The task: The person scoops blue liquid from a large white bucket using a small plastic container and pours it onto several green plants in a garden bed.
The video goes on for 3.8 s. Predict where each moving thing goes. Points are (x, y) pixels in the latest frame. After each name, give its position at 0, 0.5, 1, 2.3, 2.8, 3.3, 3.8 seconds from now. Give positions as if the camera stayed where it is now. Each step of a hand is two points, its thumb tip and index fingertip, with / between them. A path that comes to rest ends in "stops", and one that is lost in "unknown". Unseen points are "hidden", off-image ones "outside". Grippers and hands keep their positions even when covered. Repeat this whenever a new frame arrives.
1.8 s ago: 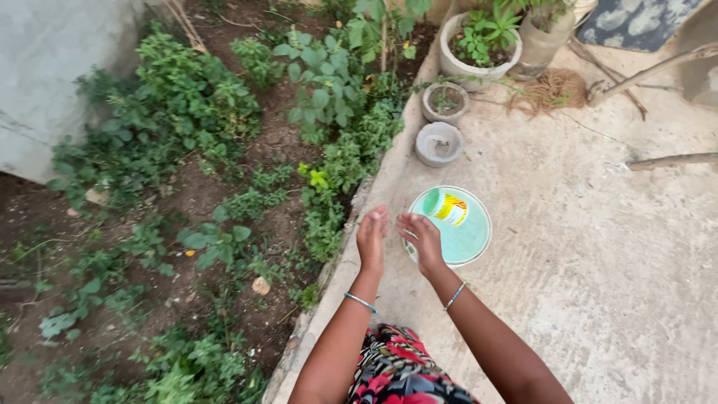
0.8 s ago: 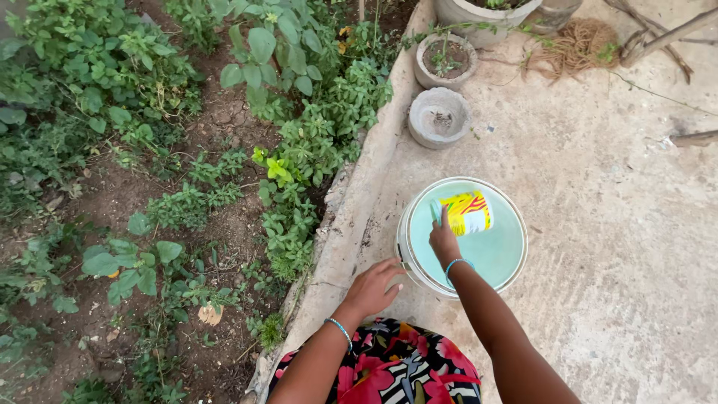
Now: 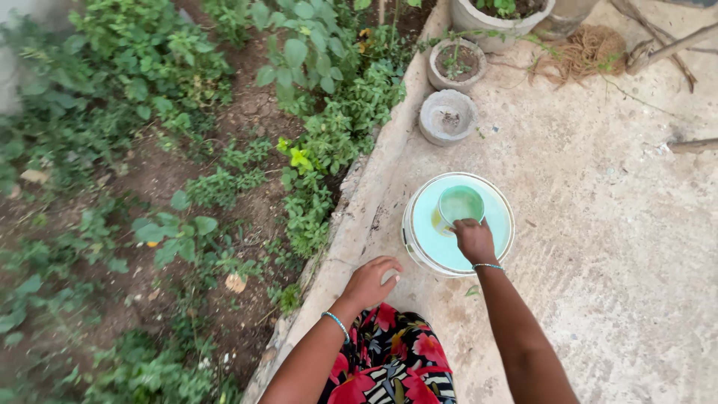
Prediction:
small yellow plastic tub: (459, 210) (386, 217) (201, 386) outside outside outside outside
left hand: (395, 278)/(398, 270) (350, 295)/(354, 294) outside/(217, 394) outside outside outside outside
right hand: (452, 229)/(454, 228) (391, 264)/(395, 257) outside outside outside outside outside

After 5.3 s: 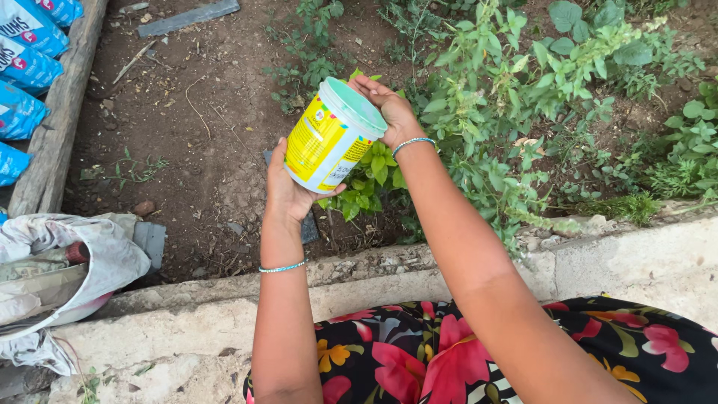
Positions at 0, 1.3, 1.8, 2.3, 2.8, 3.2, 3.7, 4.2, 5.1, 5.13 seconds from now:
small yellow plastic tub: (334, 137) (327, 140) (329, 140) (337, 138) (339, 139) (340, 141) (337, 141) (303, 146) (332, 151) (332, 151)
left hand: (282, 139)/(318, 135) (270, 139)/(311, 139) (269, 140)/(310, 140) (277, 135)/(320, 137) (281, 135)/(323, 138) (280, 136)/(322, 139) (277, 135)/(319, 138) (240, 141)/(285, 143) (275, 136)/(313, 145) (276, 136)/(313, 145)
right hand: (371, 89)/(357, 78) (363, 97)/(350, 90) (363, 100)/(349, 92) (371, 105)/(360, 92) (371, 111)/(360, 95) (371, 113)/(359, 98) (371, 107)/(358, 98) (350, 111)/(337, 101) (373, 126)/(366, 114) (374, 126)/(367, 114)

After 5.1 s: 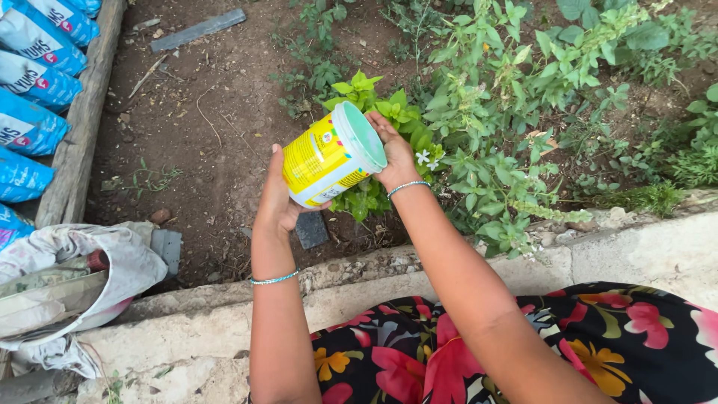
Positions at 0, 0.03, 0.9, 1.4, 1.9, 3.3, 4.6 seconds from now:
small yellow plastic tub: (333, 156) (334, 156) (341, 150) (339, 150) (339, 151) (331, 146) (322, 143)

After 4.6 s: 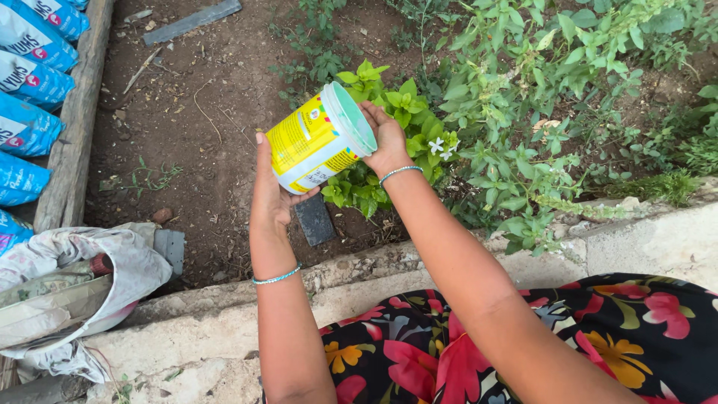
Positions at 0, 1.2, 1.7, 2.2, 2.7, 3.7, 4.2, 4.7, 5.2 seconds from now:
small yellow plastic tub: (320, 139) (325, 133) (326, 133) (329, 132) (332, 134) (318, 119) (328, 124) (329, 121) (305, 111)
left hand: (258, 137)/(299, 143) (262, 131)/(300, 137) (263, 131)/(299, 136) (267, 128)/(297, 131) (270, 129)/(294, 128) (259, 121)/(279, 117) (278, 121)/(268, 112) (280, 120)/(267, 107) (259, 119)/(239, 105)
right hand: (381, 107)/(361, 102) (387, 108)/(368, 105) (388, 111)/(371, 106) (386, 113)/(373, 106) (389, 117)/(375, 110) (376, 98)/(363, 96) (379, 115)/(363, 107) stops

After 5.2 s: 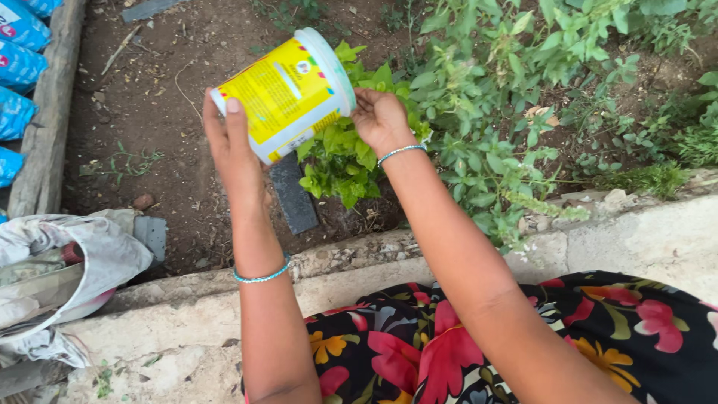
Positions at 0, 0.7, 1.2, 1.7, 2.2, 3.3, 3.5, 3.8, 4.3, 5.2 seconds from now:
small yellow plastic tub: (284, 97) (297, 59) (317, 6) hidden hidden outside outside outside hidden (498, 334)
left hand: (231, 105)/(212, 89) (237, 102)/(248, 70) (220, 56)/(278, 10) outside outside outside outside outside outside (422, 332)/(480, 280)
right hand: (366, 92)/(356, 89) (365, 24)/(344, 10) outside unknown

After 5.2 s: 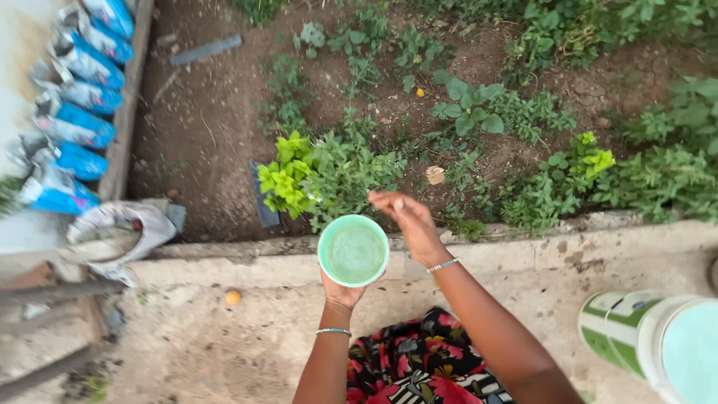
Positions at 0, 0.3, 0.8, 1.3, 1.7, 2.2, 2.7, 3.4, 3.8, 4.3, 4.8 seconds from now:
small yellow plastic tub: (353, 251) (393, 245) (366, 218) (335, 224) (334, 222) (333, 216) (333, 214) (333, 212) (330, 211) (327, 210) (322, 208)
left hand: (328, 247)/(352, 234) (365, 246)/(387, 234) (344, 225)/(362, 214) (312, 233)/(330, 224) (311, 229)/(329, 221) (309, 223)/(328, 216) (309, 220)/(327, 214) (308, 219)/(325, 212) (306, 219)/(324, 212) (303, 218)/(320, 211) (297, 217)/(315, 209)
right hand: (395, 207)/(378, 210) (403, 186)/(386, 195) (370, 180)/(357, 182) (345, 190)/(335, 190) (345, 188)/(336, 188) (346, 183)/(338, 181) (348, 179)/(341, 179) (348, 179)/(341, 179) (347, 178)/(340, 179) (343, 176)/(337, 178) (336, 176)/(331, 177)

